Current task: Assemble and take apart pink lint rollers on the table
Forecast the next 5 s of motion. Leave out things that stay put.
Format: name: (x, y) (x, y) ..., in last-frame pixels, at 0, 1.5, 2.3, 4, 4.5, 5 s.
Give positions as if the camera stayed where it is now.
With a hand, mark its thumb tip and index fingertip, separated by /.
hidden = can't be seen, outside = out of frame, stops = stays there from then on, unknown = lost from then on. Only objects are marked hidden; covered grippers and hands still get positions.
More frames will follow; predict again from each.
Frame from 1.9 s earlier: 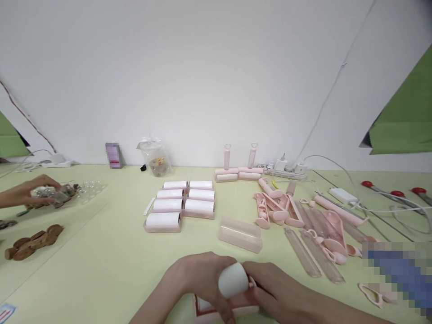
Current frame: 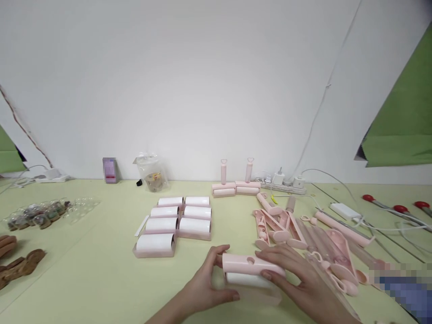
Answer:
white lint roll: (250, 280) (252, 294) (252, 294) (253, 308) (248, 305) (252, 311)
pink roller frame: (252, 265) (252, 278) (250, 278) (243, 295) (245, 286) (253, 298)
translucent roller cover: (252, 293) (251, 299) (250, 298) (256, 314) (250, 312) (253, 316)
translucent pink handle tube: hidden hidden (273, 269) hidden (249, 266) (257, 274)
left hand: (238, 303)/(227, 249) (235, 307)/(237, 265) (237, 306)/(238, 265) outside/(235, 277) outside/(221, 251) (287, 276)/(267, 270)
right hand: (264, 272)/(255, 258) (274, 219)/(288, 234) (281, 274)/(281, 272) (256, 292)/(254, 282) unknown

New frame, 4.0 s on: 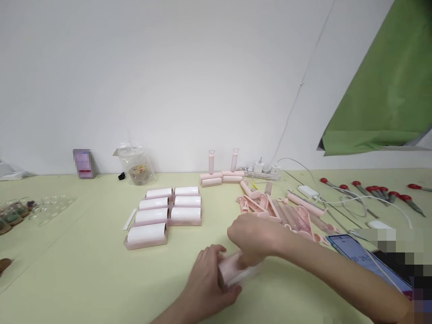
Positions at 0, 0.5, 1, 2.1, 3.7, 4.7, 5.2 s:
white lint roll: (242, 274) (238, 273) (242, 275) (241, 273) (246, 281) (211, 187) (212, 184)
pink roller frame: (233, 266) (235, 259) (243, 265) (246, 262) (252, 269) (212, 181) (212, 179)
translucent roller cover: (244, 278) (240, 278) (243, 279) (241, 277) (246, 286) (211, 189) (212, 187)
translucent pink handle tube: hidden (237, 242) (245, 247) (245, 247) (245, 253) (212, 168) (213, 165)
pink cap with heart loop: hidden (297, 232) (299, 236) (247, 225) (250, 232) (212, 156) (213, 155)
left hand: (234, 289)/(226, 253) (227, 297)/(213, 234) (270, 243)/(253, 242) (228, 210)/(255, 243) (234, 222)/(248, 249) unknown

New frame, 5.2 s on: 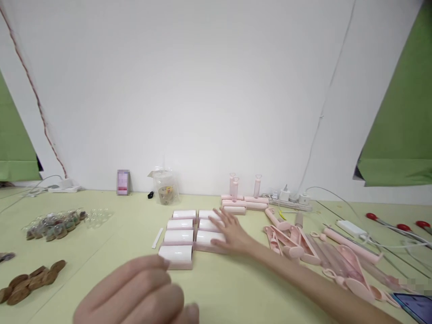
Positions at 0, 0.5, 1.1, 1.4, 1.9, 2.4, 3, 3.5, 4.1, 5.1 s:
white lint roll: (209, 239) (251, 259) (254, 275) (256, 274) (266, 280) (268, 277) (275, 288) (261, 309) (265, 316) (241, 278)
translucent roller cover: (209, 248) (252, 267) (254, 269) (255, 266) (256, 263) (244, 230) (255, 247) stops
pink roll end plug: hidden hidden hidden hidden hidden (261, 283) (265, 293) (235, 253) (259, 278) hidden
left hand: (178, 284)/(172, 306) (249, 241)/(235, 231) (259, 247)/(246, 247) (261, 246)/(247, 237) (257, 240)/(247, 243) (238, 225)/(224, 214) (263, 304)/(263, 266) (244, 257)/(240, 245) (258, 281)/(269, 273) (241, 281)/(249, 259)
right hand: (213, 239)/(209, 217) (258, 257)/(251, 251) (265, 256)/(249, 267) (266, 256)/(250, 266) (266, 258)/(248, 268) (270, 256)/(254, 258) (273, 265)/(253, 257) (272, 298)/(245, 291) (271, 308)/(255, 318) (273, 276)/(248, 269)

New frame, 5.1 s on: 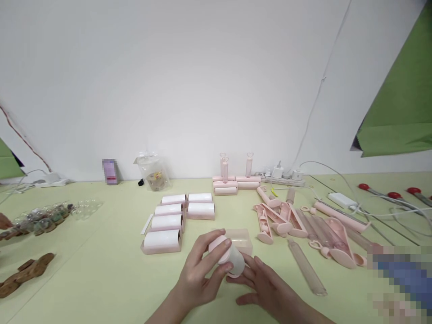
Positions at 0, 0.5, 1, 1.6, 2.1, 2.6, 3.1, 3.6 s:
white lint roll: (228, 256) (228, 257) (254, 276) (230, 278) (235, 281) (235, 249) (244, 262) (235, 277)
pink roller frame: (275, 216) (275, 216) (275, 216) (276, 216) (276, 217) (259, 258) (259, 255) (251, 293)
right hand: (256, 256)/(232, 250) (253, 258)/(231, 249) (261, 321)/(246, 239) (264, 220)/(262, 217) (283, 214)/(291, 218) (255, 244)/(247, 232) (260, 249)/(252, 241) (263, 295)/(259, 288)

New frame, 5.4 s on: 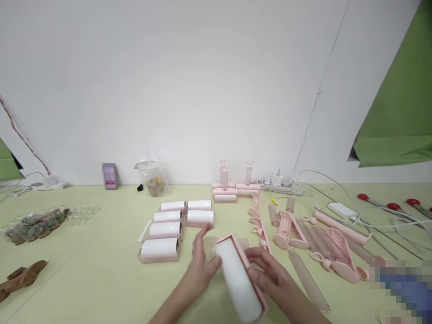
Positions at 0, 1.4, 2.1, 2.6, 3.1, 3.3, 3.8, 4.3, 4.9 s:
white lint roll: (238, 281) (251, 301) (252, 301) (252, 302) (251, 301) (251, 302) (253, 310) (259, 321) (257, 311)
translucent roller cover: (228, 243) (251, 307) (252, 307) (251, 308) (250, 307) (250, 309) (254, 315) (261, 323) (258, 318)
pink roller frame: (248, 268) (250, 283) (251, 284) (252, 284) (247, 284) (246, 284) (245, 296) (250, 308) (257, 293)
translucent pink handle tube: hidden hidden hidden (301, 247) (266, 280) (258, 277) (255, 281) (253, 287) (260, 273)
left hand: (220, 257)/(206, 225) (232, 315)/(233, 274) (235, 318)/(233, 272) (235, 318)/(233, 274) (236, 319)/(234, 272) (237, 320)/(234, 272) outside/(229, 298) outside/(243, 315) (238, 322)/(238, 284)

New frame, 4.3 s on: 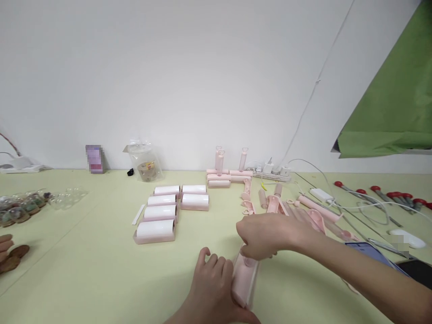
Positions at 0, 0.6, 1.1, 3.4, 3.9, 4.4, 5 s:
white lint roll: (251, 286) (248, 279) (257, 274) (257, 265) (256, 269) (255, 273) (255, 278)
translucent roller cover: (253, 288) (248, 283) (258, 279) (258, 268) (257, 272) (255, 276) (255, 282)
pink roller frame: (243, 277) (248, 264) (248, 260) (260, 257) (261, 269) stops
translucent pink handle tube: (248, 259) (251, 248) (246, 243) hidden hidden hidden (251, 252)
left hand: outside/(235, 283) (231, 289)/(231, 259) (251, 278)/(223, 208) unknown
right hand: (260, 254)/(268, 261) (308, 231)/(294, 227) unknown

